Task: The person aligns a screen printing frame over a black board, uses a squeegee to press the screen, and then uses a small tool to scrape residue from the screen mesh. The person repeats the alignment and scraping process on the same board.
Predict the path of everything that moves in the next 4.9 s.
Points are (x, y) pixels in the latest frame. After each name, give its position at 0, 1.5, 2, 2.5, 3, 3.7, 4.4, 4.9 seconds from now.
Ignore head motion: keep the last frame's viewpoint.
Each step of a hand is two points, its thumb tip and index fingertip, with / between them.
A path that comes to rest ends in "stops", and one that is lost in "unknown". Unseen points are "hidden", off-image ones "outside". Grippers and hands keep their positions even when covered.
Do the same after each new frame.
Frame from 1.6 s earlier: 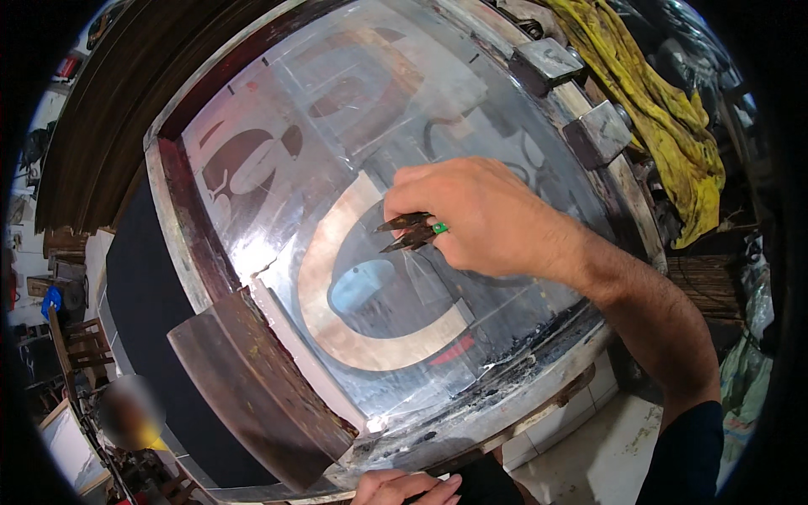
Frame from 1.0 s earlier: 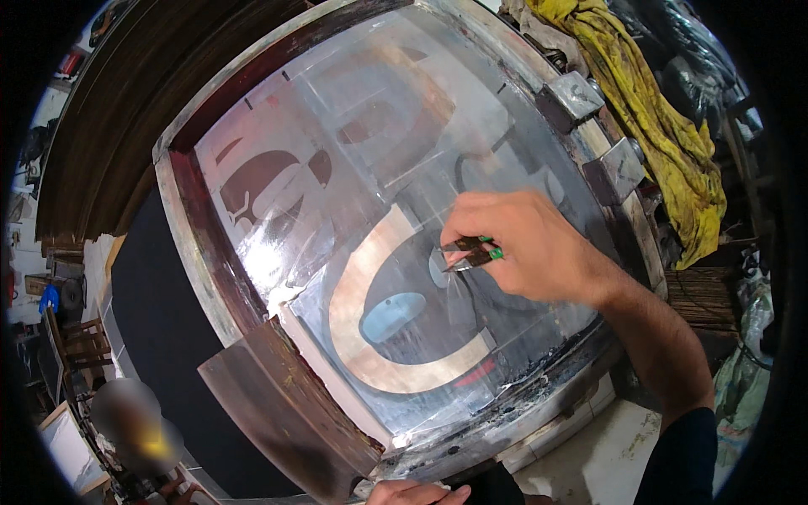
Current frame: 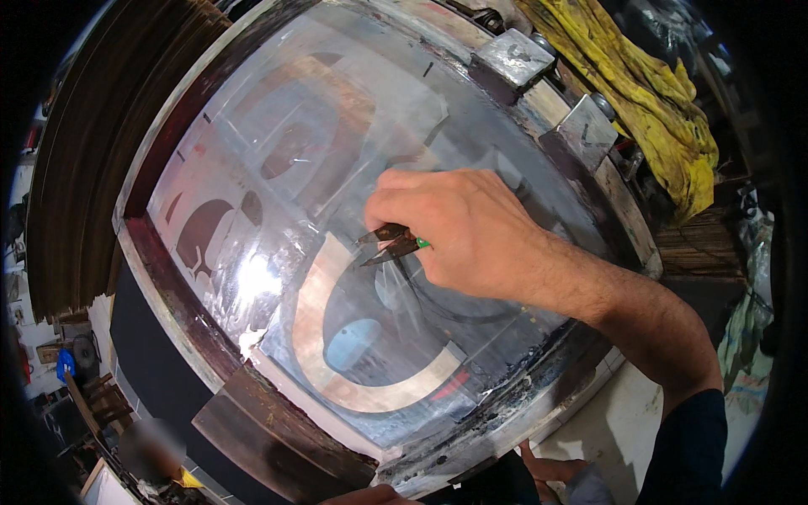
green-handled thread snips: (396, 242) (307, 178) (280, 197) (288, 173) (285, 159) (294, 131) (317, 99) (329, 85)
strip of clear tape: (391, 280) (333, 224) (321, 232) (325, 221) (323, 213) (329, 199) (337, 184) (342, 179)
right hand: (410, 235)/(390, 228) (324, 177)/(307, 174) (309, 184)/(281, 183) (306, 169)/(283, 166) (307, 154)/(286, 150) (305, 137)/(293, 128) (341, 101)/(324, 99) (349, 89)/(333, 84)

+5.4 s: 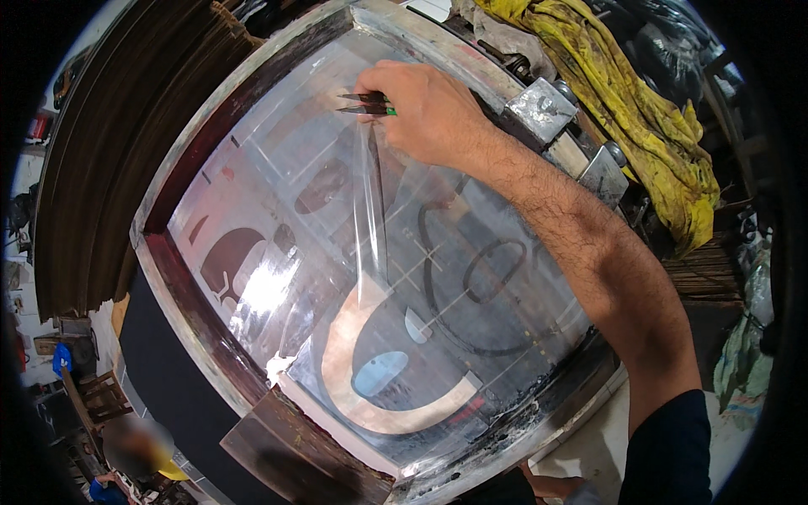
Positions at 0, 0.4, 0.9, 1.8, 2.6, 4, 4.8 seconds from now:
green-handled thread snips: (370, 104) (313, 104) (281, 109) (294, 89) (277, 89) (578, 397) (490, 246)
strip of clear tape: (370, 205) (338, 200) (325, 199) (331, 189) (327, 188) (420, 353) (377, 264)
left hand: outside outside outside outside outside (336, 313)/(392, 307) (331, 305)/(320, 300)
right hand: (382, 114)/(370, 102) (330, 111)/(314, 101) (295, 117)/(287, 106) (302, 100)/(301, 90) (295, 98)/(284, 90) (558, 450)/(531, 436) (478, 276)/(439, 221)

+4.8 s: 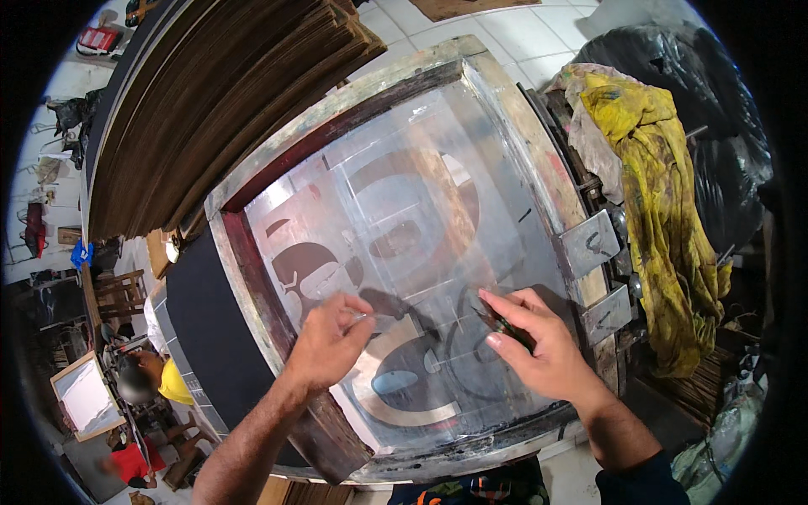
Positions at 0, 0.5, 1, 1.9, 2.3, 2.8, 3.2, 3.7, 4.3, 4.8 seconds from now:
green-handled thread snips: (508, 328) (459, 319) (440, 268) (470, 448) outside (443, 503) outside outside outside hidden
strip of clear tape: (423, 307) (401, 320) (235, 392) (318, 488) outside (327, 496) hidden hidden hidden hidden
left hand: (378, 323)/(369, 312) (363, 325)/(362, 317) (166, 405)/(178, 401) (221, 482)/(221, 452) (319, 493)/(323, 478) (297, 498)/(308, 487) outside outside outside outside
right hand: (490, 346)/(480, 295) (463, 334)/(450, 303) (407, 303)/(433, 257) (429, 451)/(423, 434) outside/(349, 502) outside/(439, 495) outside outside outside outside

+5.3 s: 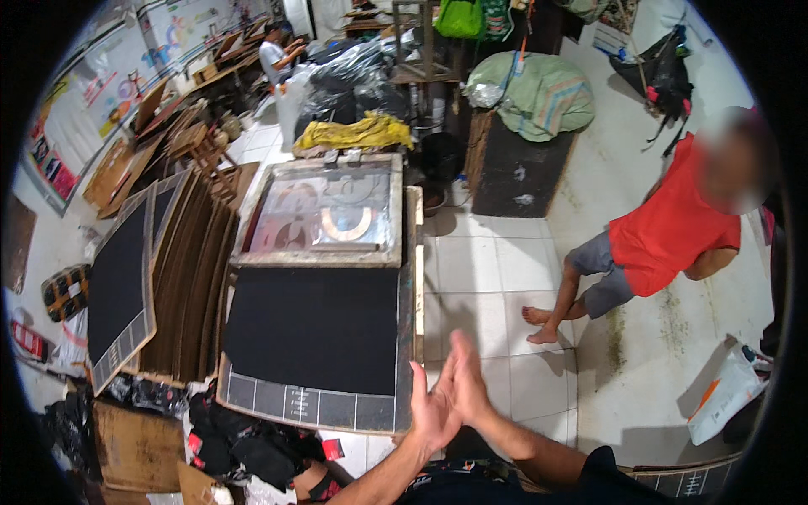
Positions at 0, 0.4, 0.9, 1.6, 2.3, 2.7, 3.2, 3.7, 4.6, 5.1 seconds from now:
wooden squeegee: (346, 250) (346, 250) (346, 250) (341, 193) (335, 73) (364, 69) (365, 77) (340, 90) (336, 101) (332, 106)
screen printing frame: (322, 211) (322, 211) (322, 211) (303, 189) (299, 122) (335, 115) (340, 119) (309, 129) (309, 138) (309, 142)
board with black fabric: (120, 288) (120, 288) (120, 288) (120, 288) (120, 288) (127, 293) (139, 309) (151, 305) (171, 307) (187, 297)
left hand: (414, 366)/(457, 351) (461, 360)/(437, 326) (279, 303)/(257, 283) (262, 227)/(250, 210) (178, 351)/(156, 333) (109, 378)/(102, 382) (89, 380)/(90, 385) (97, 393)/(98, 394) (122, 426)/(129, 427) (134, 407)/(142, 413)
right hand: (445, 380)/(450, 343) (472, 401)/(474, 398) (463, 354)/(465, 344) (316, 204)/(343, 187) (314, 90)/(349, 65) (352, 70)/(382, 52) (345, 84)/(376, 69) (320, 99)/(354, 80) (312, 110)/(348, 87) (311, 113)/(343, 92)

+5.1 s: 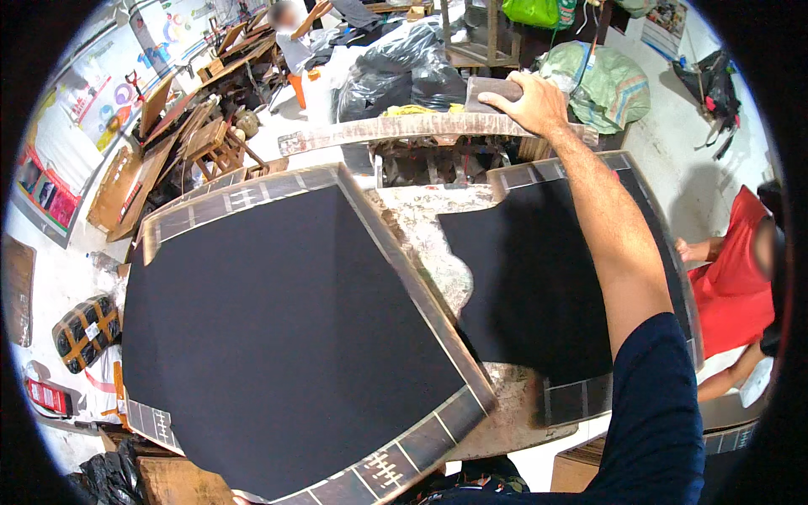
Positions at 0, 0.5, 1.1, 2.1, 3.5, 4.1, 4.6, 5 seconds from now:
wooden squeegee: (502, 95) (501, 90) (496, 68) (493, 54) (490, 269) (489, 270) (496, 267) (496, 267)
screen printing frame: (429, 130) (440, 127) (439, 113) (429, 98) (458, 209) (445, 214) (436, 226) (436, 228)
board with black fabric: (284, 341) (422, 331) (452, 328) (451, 323) (462, 331) stops
left hand: (235, 496)/(248, 498) (310, 442)/(319, 451) (368, 442)/(343, 446) (368, 433)/(337, 429) (395, 287)/(406, 314) (430, 299)/(411, 281) (429, 307)/(409, 289) (422, 312)/(409, 292)
right hand: (482, 99)/(509, 79) (480, 96)/(507, 70) (478, 69)/(504, 60) (474, 59)/(503, 48) (478, 285)/(480, 265) (491, 285)/(483, 266) (488, 228)/(480, 215) (462, 233)/(453, 213)

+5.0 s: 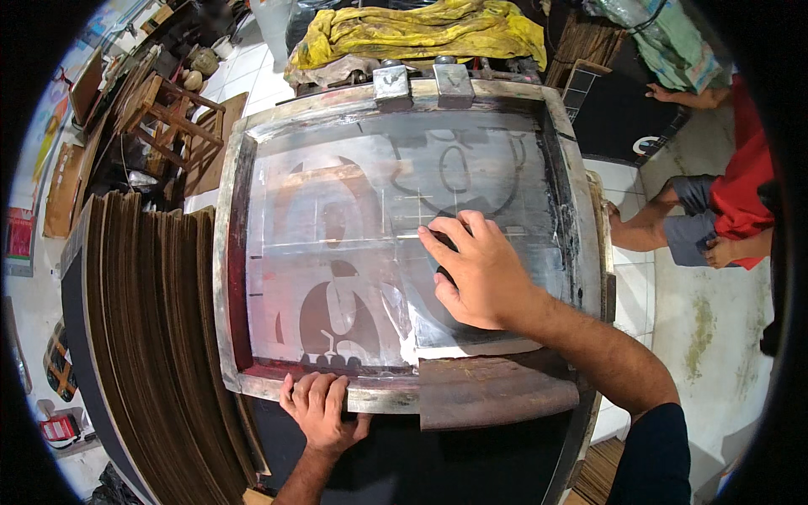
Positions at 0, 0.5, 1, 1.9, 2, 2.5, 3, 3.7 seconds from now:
wooden squeegee: (496, 389) (496, 389) (496, 389) (490, 387) (489, 367) (498, 329) (476, 249) (477, 204)
left hand: (366, 403)/(340, 379) (366, 405)/(343, 380) (360, 402)/(337, 377) (364, 395)/(337, 370) (367, 393)/(339, 368) (378, 388)/(347, 364) stops
right hand: (445, 280)/(429, 234) (443, 280)/(430, 242) (529, 275)/(526, 236) (486, 418)/(483, 390) (489, 385)/(487, 365) (504, 342)/(496, 323) (477, 265)/(476, 232) (471, 214)/(472, 196)

